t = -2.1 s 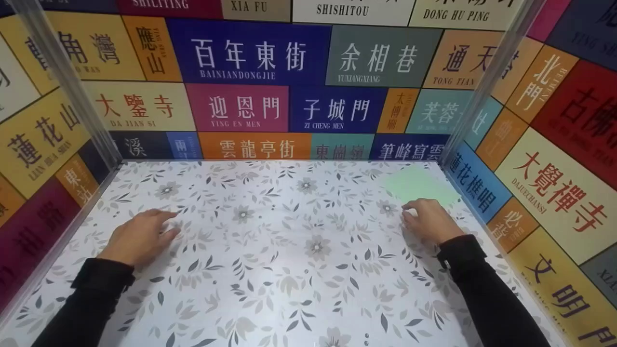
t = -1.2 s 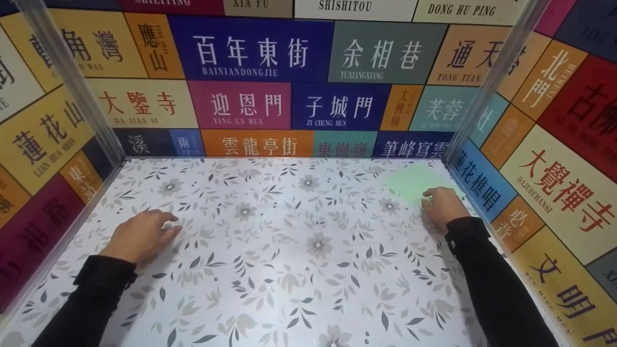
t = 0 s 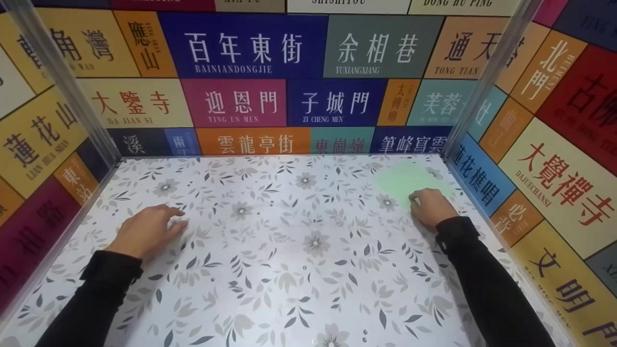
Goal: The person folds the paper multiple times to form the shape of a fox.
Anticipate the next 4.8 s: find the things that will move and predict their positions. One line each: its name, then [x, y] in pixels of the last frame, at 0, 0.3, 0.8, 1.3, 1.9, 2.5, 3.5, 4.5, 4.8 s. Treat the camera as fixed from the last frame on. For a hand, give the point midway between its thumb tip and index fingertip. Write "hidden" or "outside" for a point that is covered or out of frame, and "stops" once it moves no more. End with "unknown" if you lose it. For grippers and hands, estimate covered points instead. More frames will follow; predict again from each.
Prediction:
light green square paper: [411, 184] [400, 187] [382, 191] [361, 194] [337, 203] [318, 210] [303, 219] [304, 226] [303, 227]
left hand: [193, 216] [197, 215] [203, 212] [218, 209] [254, 211] [284, 212] [299, 223] [295, 231] [294, 231]
right hand: [416, 197] [406, 199] [387, 202] [369, 209] [349, 217] [334, 224] [321, 235] [314, 242] [313, 244]

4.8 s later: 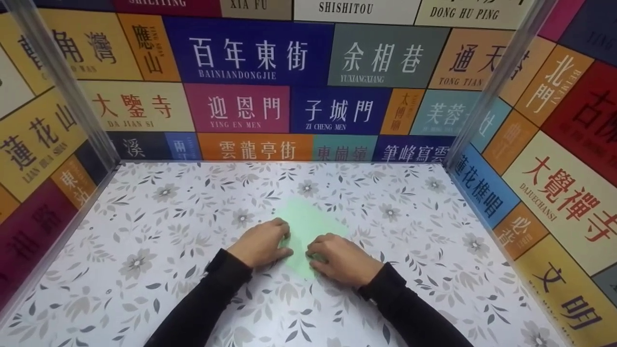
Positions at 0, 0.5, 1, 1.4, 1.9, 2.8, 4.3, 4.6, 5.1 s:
left hand: [295, 240] [297, 241] [296, 242] [298, 242] [296, 241] [299, 248] [297, 231] [299, 214] [303, 203]
right hand: [315, 255] [316, 252] [327, 242] [329, 245] [329, 246] [330, 244] [336, 249] stops

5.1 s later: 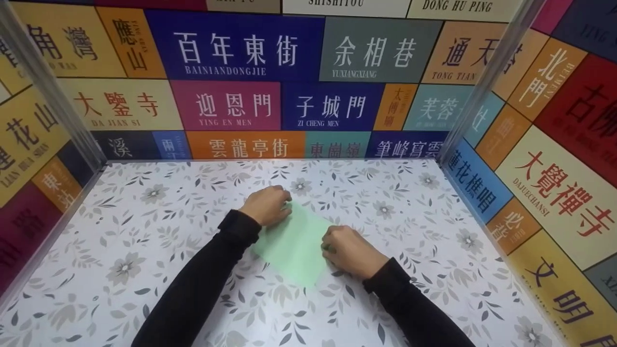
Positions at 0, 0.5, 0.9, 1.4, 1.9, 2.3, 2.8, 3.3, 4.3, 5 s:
light green square paper: [299, 242] [299, 242] [298, 242] [299, 242] [298, 242] [298, 242] [298, 242] [300, 245] [304, 252] [307, 254]
left hand: [296, 202] [295, 201] [296, 202] [293, 202] [297, 201] [298, 197] [297, 202] [301, 215] [301, 240] [305, 253]

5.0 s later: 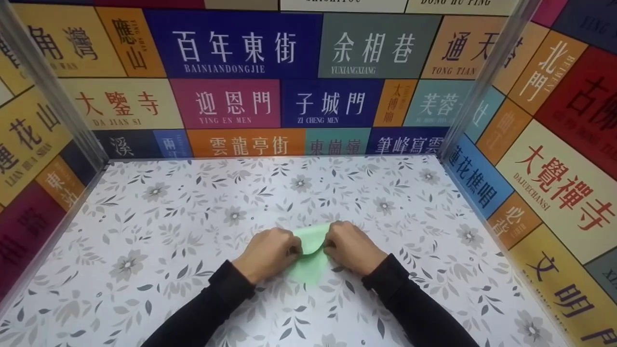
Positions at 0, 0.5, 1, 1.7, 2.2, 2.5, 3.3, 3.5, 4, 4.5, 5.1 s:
left hand: [306, 249] [308, 251] [307, 252] [309, 252] [308, 252] [308, 252] [310, 266] stops

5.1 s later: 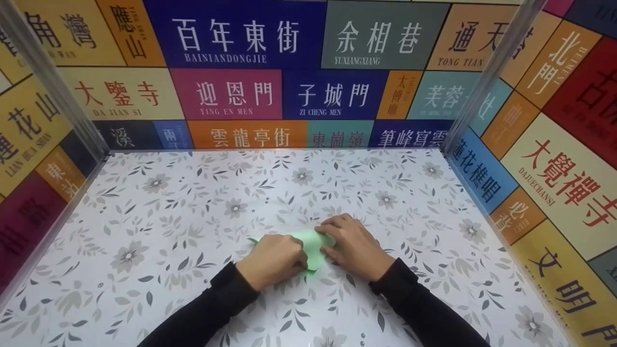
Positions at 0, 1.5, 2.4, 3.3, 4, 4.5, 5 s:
right hand: [324, 235] [318, 239] [319, 240] [319, 240] [329, 230] [320, 225] [312, 225]

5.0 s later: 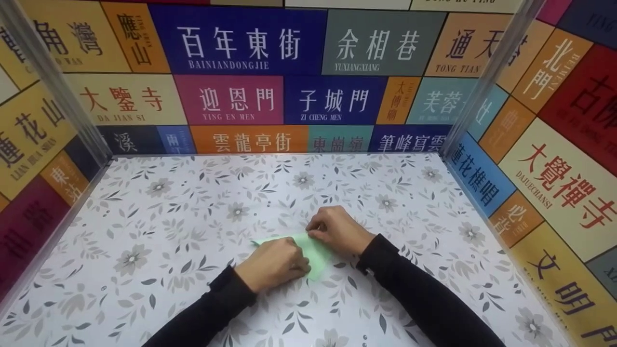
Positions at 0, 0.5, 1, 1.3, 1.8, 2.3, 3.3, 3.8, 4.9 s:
right hand: [314, 228] [313, 227] [310, 228] [311, 227] [314, 223] [321, 222] [329, 222] [345, 219] [347, 216]

